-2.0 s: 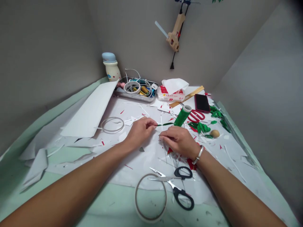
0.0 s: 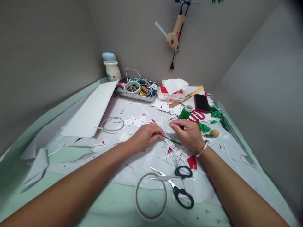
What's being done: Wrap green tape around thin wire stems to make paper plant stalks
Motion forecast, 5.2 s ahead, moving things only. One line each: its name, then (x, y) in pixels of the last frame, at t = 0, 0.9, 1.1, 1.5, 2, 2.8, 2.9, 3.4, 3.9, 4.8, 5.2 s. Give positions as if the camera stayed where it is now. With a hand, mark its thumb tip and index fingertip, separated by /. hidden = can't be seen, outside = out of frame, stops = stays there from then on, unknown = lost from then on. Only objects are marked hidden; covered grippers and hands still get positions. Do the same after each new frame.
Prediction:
green-wrapped thin wire stem: (172, 141) (170, 138) (173, 136) (165, 126) (173, 132) (172, 132) (171, 126) (171, 138) (167, 122) (166, 123) (172, 138)
left hand: (162, 137)/(165, 139) (160, 135)/(164, 136) (163, 134)/(165, 135) (155, 128)/(158, 128) (162, 132)/(164, 132) (162, 132)/(164, 132) (161, 129)/(162, 129) (159, 135)/(164, 137) (158, 126)/(159, 125) (158, 126)/(158, 125) (161, 135)/(164, 136)
right hand: (172, 125)/(169, 127) (170, 128)/(166, 129) (170, 127)/(167, 129) (162, 138)/(160, 138) (170, 127)/(167, 129) (171, 125)/(168, 126) (168, 129)/(165, 131) (170, 127)/(167, 129) (162, 138)/(159, 140) (162, 137)/(158, 138) (171, 125)/(168, 127)

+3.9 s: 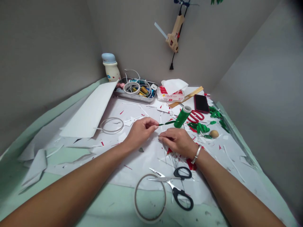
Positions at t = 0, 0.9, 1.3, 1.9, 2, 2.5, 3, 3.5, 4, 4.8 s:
green-wrapped thin wire stem: (166, 123) (166, 123) (172, 139) (167, 124) (167, 124) (165, 127) (165, 136) (168, 126) (170, 141) (168, 140)
left hand: (158, 127)/(158, 126) (157, 126)/(158, 126) (160, 135)/(164, 137) (158, 128)/(160, 127) (157, 128)/(159, 127) (156, 129)/(159, 123) (158, 136)/(161, 137) (160, 130)/(160, 130) (160, 138)/(163, 140) (159, 137)/(162, 139)
right hand: (162, 139)/(159, 141) (162, 137)/(158, 139) (171, 126)/(168, 127) (164, 137)/(160, 139) (163, 138)/(159, 139) (162, 139)/(159, 141) (166, 133)/(163, 135) (165, 134)/(162, 136) (169, 129)/(166, 131) (168, 131)/(164, 132)

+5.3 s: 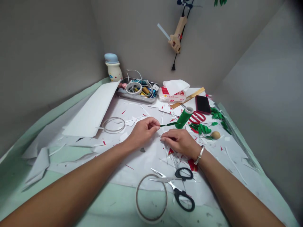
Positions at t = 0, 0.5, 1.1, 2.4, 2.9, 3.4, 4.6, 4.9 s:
green-wrapped thin wire stem: (168, 124) (174, 140) (165, 134) (171, 126) (168, 135) (176, 137) (167, 123) (163, 133)
left hand: (159, 128)/(160, 128) (164, 137)/(166, 139) (158, 134)/(162, 135) (162, 129)/(163, 129) (158, 134)/(162, 135) (166, 136)/(167, 137) (159, 126)/(159, 126) (157, 133)/(161, 134)
right hand: (164, 140)/(161, 141) (172, 127)/(170, 128) (168, 133)/(165, 134) (167, 134)/(164, 135) (170, 130)/(167, 131) (171, 128)/(168, 130) (163, 141)/(160, 142) (167, 134)/(165, 135)

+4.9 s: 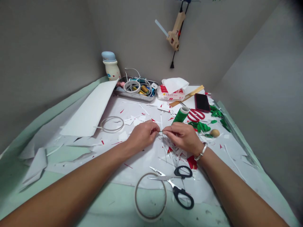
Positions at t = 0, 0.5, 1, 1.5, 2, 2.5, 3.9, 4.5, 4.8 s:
green-wrapped thin wire stem: (162, 132) (162, 128) (174, 132) (162, 131) (167, 123) (173, 141) (163, 126) (167, 120) (162, 131)
left hand: (156, 132)/(159, 133) (154, 130)/(157, 130) (163, 132)/(164, 133) (156, 132)/(159, 133) (159, 126)/(159, 126) (162, 138)/(165, 140) (155, 128)/(156, 128) (159, 125)/(158, 124) (156, 132)/(159, 133)
right hand: (165, 133)/(163, 134) (165, 134)/(164, 134) (170, 126)/(168, 128) (164, 134)/(163, 135) (163, 136)/(161, 139) (169, 128)/(166, 130) (162, 138)/(160, 138) (163, 136)/(161, 137) (165, 133)/(163, 134)

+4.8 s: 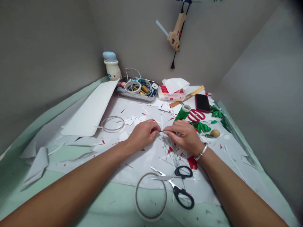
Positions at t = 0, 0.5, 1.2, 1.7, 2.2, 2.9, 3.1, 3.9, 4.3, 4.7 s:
green-wrapped thin wire stem: (163, 131) (168, 120) (173, 127) (163, 131) (173, 138) (166, 134) (166, 134) (177, 143) (165, 122) (172, 140)
left hand: (157, 132)/(160, 133) (159, 125)/(159, 124) (164, 130)/(163, 130) (158, 132)/(161, 132) (164, 138)/(166, 138) (162, 136)/(163, 136) (162, 136)/(163, 136) (165, 141)/(167, 142) (156, 126)/(157, 126) (162, 138)/(165, 139)
right hand: (165, 133)/(163, 134) (164, 135)/(162, 137) (170, 127)/(167, 129) (165, 134)/(163, 134) (170, 128)/(167, 130) (168, 131)/(165, 133) (167, 131)/(165, 134) (169, 127)/(168, 130) (162, 139)/(160, 140) (170, 128)/(167, 129)

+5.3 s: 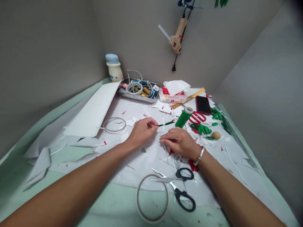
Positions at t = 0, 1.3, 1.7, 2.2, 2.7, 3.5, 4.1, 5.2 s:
green-wrapped thin wire stem: (166, 124) (177, 137) (165, 128) (173, 126) (170, 138) (165, 134) (167, 124) (166, 136)
left hand: (157, 128)/(158, 128) (166, 137)/(167, 138) (156, 130)/(159, 131) (165, 130)/(164, 129) (161, 138)/(165, 139) (160, 135)/(162, 136) (159, 127)/(159, 127) (160, 136)/(163, 137)
right hand: (163, 141)/(161, 142) (172, 129)/(169, 130) (164, 139)/(162, 139) (169, 130)/(166, 132) (170, 131)/(167, 132) (168, 134)/(166, 136) (164, 140)/(162, 141) (167, 135)/(165, 136)

